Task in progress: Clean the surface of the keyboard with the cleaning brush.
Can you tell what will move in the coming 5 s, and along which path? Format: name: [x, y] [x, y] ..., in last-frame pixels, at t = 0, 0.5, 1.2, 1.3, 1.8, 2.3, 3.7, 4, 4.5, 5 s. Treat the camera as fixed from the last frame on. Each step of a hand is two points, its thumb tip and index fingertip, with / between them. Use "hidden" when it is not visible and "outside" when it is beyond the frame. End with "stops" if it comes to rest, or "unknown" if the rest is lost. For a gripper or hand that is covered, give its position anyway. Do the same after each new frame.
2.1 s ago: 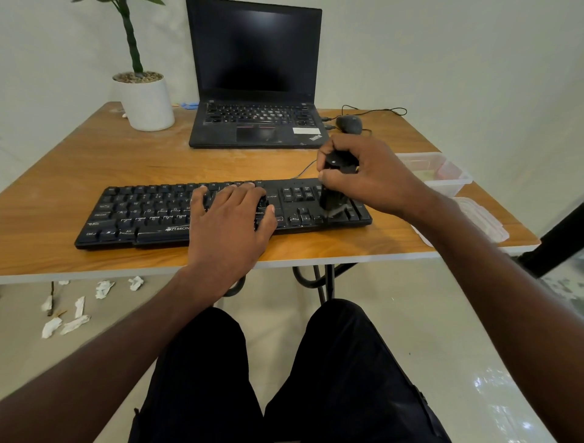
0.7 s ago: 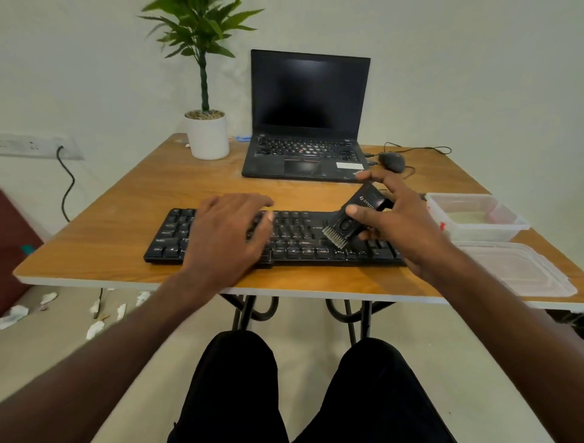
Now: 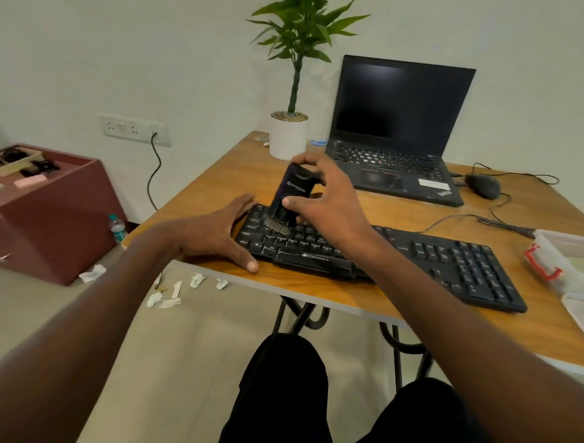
black cleaning brush: [291, 198] [265, 201] [283, 201] [269, 198] [296, 206] [312, 207] [327, 211] [362, 219] [376, 223] [378, 227]
left hand: [254, 275]/[261, 199] [258, 270]/[262, 196] [255, 268]/[262, 199] [255, 268]/[261, 197] [255, 269]/[262, 199] [254, 270]/[262, 199] [300, 211]/[291, 190] [311, 211]/[307, 227] [309, 210]/[305, 227] [310, 211]/[309, 223]
right hand: [287, 200]/[297, 162] [260, 203]/[239, 164] [281, 200]/[264, 170] [270, 207]/[253, 172] [289, 207]/[273, 176] [312, 210]/[307, 177] [323, 216]/[309, 170] [360, 217]/[341, 179] [369, 226]/[348, 198] [373, 213]/[366, 197]

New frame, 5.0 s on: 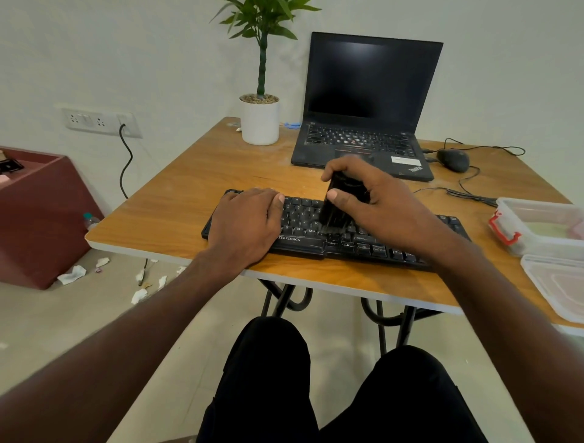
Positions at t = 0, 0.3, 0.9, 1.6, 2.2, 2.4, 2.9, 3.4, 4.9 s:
black cleaning brush: [341, 203] [369, 200] [359, 202] [399, 204] [427, 218] [429, 228] [446, 229] [414, 231] [389, 213]
left hand: [277, 193]/[279, 205] [289, 196]/[283, 201] [290, 194]/[283, 203] [289, 194]/[281, 203] [290, 195]/[280, 204] [290, 196]/[279, 203] [290, 196]/[279, 204] [289, 196]/[278, 205] [251, 225]/[249, 180]
right hand: [335, 189]/[327, 174] [350, 189]/[342, 178] [351, 191]/[347, 179] [384, 197]/[378, 183] [403, 212]/[395, 202] [409, 220]/[402, 210] [419, 220]/[411, 208] [407, 227]/[400, 216] [381, 192]/[381, 169]

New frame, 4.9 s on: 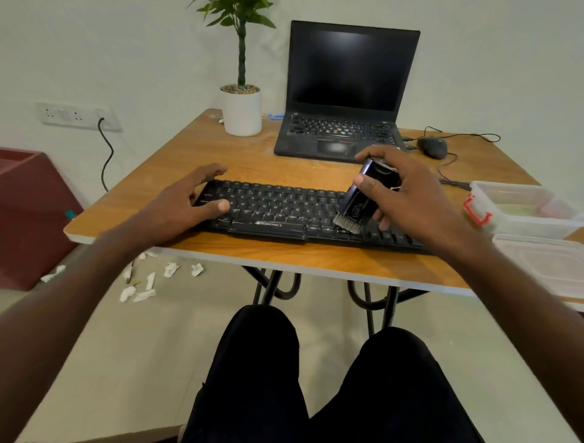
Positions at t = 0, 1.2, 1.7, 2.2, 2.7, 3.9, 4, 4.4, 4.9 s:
black cleaning brush: [366, 195] [206, 179] [219, 177] [206, 179] [203, 173] [259, 179] [244, 186] [259, 184] [257, 184]
left hand: [233, 212]/[230, 169] [215, 241]/[211, 165] [219, 243]/[214, 164] [210, 241]/[212, 169] [213, 241]/[216, 171] [211, 238]/[215, 173] stops
right hand: [357, 176]/[357, 153] [200, 185]/[191, 146] [213, 185]/[204, 147] [199, 183]/[182, 139] [200, 185]/[181, 143] [257, 186]/[238, 152] [250, 195]/[230, 161] [257, 187]/[239, 154] [256, 190]/[235, 159]

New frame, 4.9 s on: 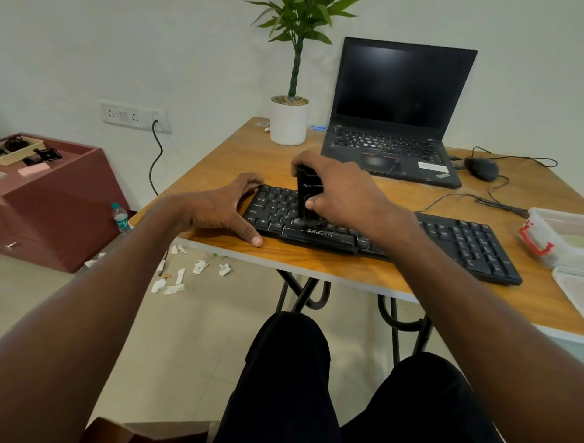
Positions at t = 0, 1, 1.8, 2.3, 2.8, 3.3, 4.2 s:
black cleaning brush: [310, 195] [385, 203] [379, 209] [393, 212] [379, 213] [393, 210] [469, 227]
left hand: [259, 244]/[266, 184] [309, 192]/[303, 201] stops
right hand: [308, 200]/[292, 169] [371, 194]/[372, 171] [367, 207]/[361, 189] [372, 206]/[366, 187] [370, 205]/[364, 186] [382, 204]/[380, 189] [447, 220]/[445, 207]

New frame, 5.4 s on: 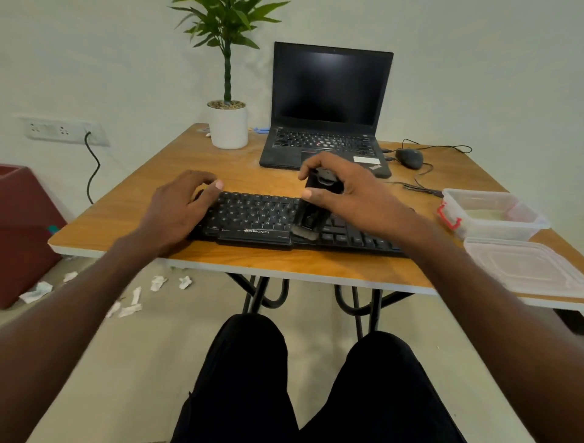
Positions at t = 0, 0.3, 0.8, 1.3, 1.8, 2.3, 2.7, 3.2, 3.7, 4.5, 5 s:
black cleaning brush: [317, 204] [248, 187] [191, 195] [204, 203] [189, 184] [216, 201] [249, 208] [228, 197] [214, 212] [289, 205] [280, 211]
left hand: [222, 185]/[217, 180] [198, 250]/[206, 188] [199, 250]/[206, 187] [201, 249]/[205, 189] [201, 250]/[205, 186] [200, 249]/[205, 189] [200, 249]/[210, 191] [198, 248]/[214, 194] [199, 249]/[211, 205] [238, 197]/[243, 192] [234, 197]/[241, 195]
right hand: [307, 189]/[305, 172] [236, 169]/[229, 153] [185, 204]/[171, 164] [197, 205]/[164, 166] [189, 197]/[167, 155] [219, 204]/[192, 173] [251, 212]/[217, 184] [224, 203]/[200, 167] [219, 221]/[181, 187] [284, 205]/[259, 176] [277, 223]/[249, 186]

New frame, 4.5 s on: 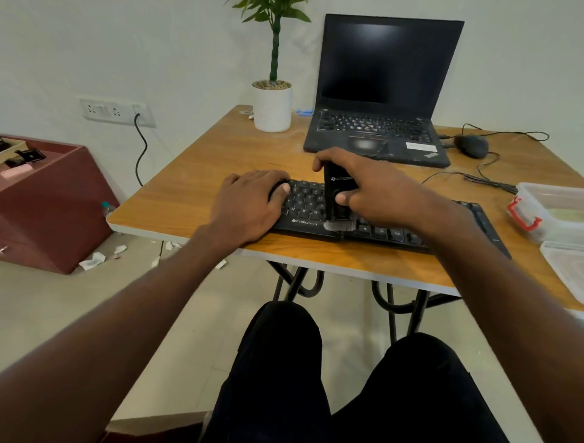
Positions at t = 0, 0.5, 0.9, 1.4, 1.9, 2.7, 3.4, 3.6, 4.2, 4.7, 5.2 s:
black cleaning brush: [339, 195] [333, 201] [330, 208] [363, 209] [373, 197] [393, 205] [415, 210] [450, 203] [463, 215] [565, 214] outside
left hand: [283, 184]/[287, 179] [279, 184]/[285, 181] [277, 183]/[284, 181] [279, 183]/[284, 179] [280, 182]/[285, 179] [279, 182]/[286, 179] [348, 210]/[348, 202] [347, 209]/[348, 200] [348, 209]/[349, 199] [366, 208]/[364, 194] outside
right hand: [334, 194]/[310, 162] [328, 214]/[302, 173] [330, 222]/[296, 187] [365, 213]/[330, 185] [372, 201]/[350, 167] [393, 205]/[368, 178] [416, 220]/[402, 180] [439, 210]/[429, 167] [462, 222]/[442, 186] [558, 212]/outside outside

